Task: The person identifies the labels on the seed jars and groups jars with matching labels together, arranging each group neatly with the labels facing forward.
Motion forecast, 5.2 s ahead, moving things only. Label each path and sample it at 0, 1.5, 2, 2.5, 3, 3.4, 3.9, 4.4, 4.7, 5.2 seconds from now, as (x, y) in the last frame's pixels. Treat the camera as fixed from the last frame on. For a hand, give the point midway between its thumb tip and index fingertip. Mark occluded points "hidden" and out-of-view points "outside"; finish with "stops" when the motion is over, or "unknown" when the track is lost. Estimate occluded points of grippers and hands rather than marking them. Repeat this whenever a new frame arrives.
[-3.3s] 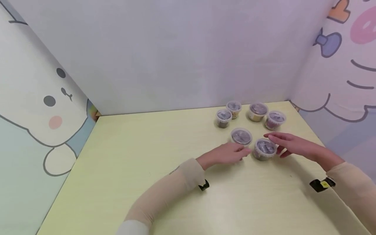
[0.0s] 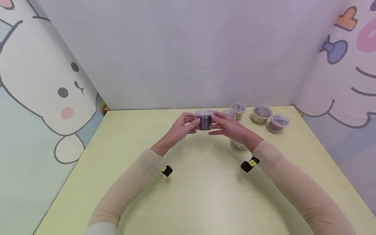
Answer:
small seed jar with purple label: (204, 121) (204, 119) (204, 121) (201, 122) (199, 123) (195, 123) (180, 121) (168, 120) (166, 121) (164, 119)
left hand: (198, 119) (198, 112) (198, 113) (196, 113) (194, 113) (189, 113) (173, 114) (161, 114) (159, 114) (157, 112)
right hand: (210, 114) (211, 113) (209, 114) (208, 115) (207, 116) (202, 115) (184, 117) (172, 118) (170, 117) (167, 115)

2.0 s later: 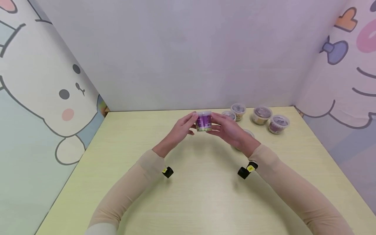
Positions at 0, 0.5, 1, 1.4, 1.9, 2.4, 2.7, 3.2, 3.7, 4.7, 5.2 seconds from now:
small seed jar with purple label: (204, 121) (201, 123) (199, 124) (195, 124) (180, 122) (168, 121) stops
left hand: (198, 114) (196, 114) (194, 114) (189, 114) (173, 115) (161, 115) (159, 115) (158, 113) (158, 113) (176, 111) (218, 125)
right hand: (209, 115) (208, 116) (207, 117) (202, 116) (184, 118) (172, 119) (170, 118) (168, 116) (168, 117) (203, 126) (249, 131)

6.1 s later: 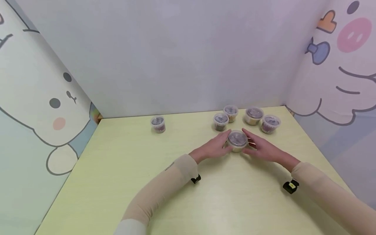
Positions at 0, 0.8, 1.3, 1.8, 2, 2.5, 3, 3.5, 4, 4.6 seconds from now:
wide seed jar with yellow label: (237, 141) (237, 141) (235, 141) (224, 134) (219, 132) (207, 125) (201, 126) (202, 127) (201, 128) (197, 128)
left hand: (233, 138) (233, 138) (231, 138) (220, 130) (214, 127) (200, 117) (193, 121) (194, 122) (196, 122) (192, 120)
right hand: (245, 140) (243, 140) (240, 140) (232, 130) (226, 128) (214, 121) (206, 121) (208, 121) (205, 123) (204, 122)

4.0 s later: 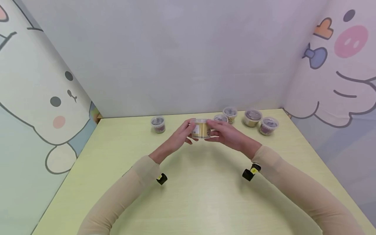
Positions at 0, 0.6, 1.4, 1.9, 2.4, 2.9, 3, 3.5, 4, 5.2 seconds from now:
wide seed jar with yellow label: (201, 129) (198, 129) (196, 130) (194, 131) (190, 132) (182, 134) (179, 135) (161, 141) (155, 146) (155, 148)
left hand: (196, 122) (192, 120) (190, 120) (189, 121) (184, 121) (176, 124) (173, 124) (157, 131) (151, 139) (152, 138)
right hand: (205, 123) (204, 122) (204, 124) (204, 125) (200, 126) (190, 128) (187, 129) (167, 136) (159, 142) (158, 143)

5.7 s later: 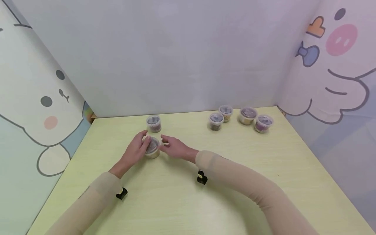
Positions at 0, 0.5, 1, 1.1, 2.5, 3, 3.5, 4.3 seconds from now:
small seed jar with purple label: (216, 121) (216, 121) (216, 121) (216, 121) (216, 122) (216, 121) (216, 122) (208, 118)
left hand: (147, 134) (172, 128) (196, 121) (200, 120) unknown
right hand: (158, 141) (186, 125) (212, 117) (216, 117) (221, 117) (222, 117) (222, 118) (216, 113)

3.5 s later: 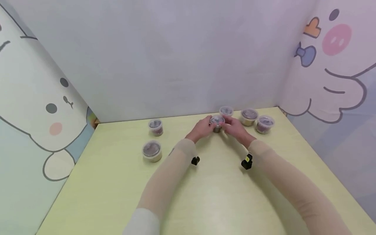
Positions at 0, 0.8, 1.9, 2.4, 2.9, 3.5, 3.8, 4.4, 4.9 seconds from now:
small seed jar with purple label: (217, 123) (209, 119) (194, 131) stops
left hand: (215, 120) (205, 116) (188, 124) stops
right hand: (223, 119) (216, 115) (200, 122) (199, 121) (199, 121) (201, 120) (201, 120) (201, 122) (199, 122)

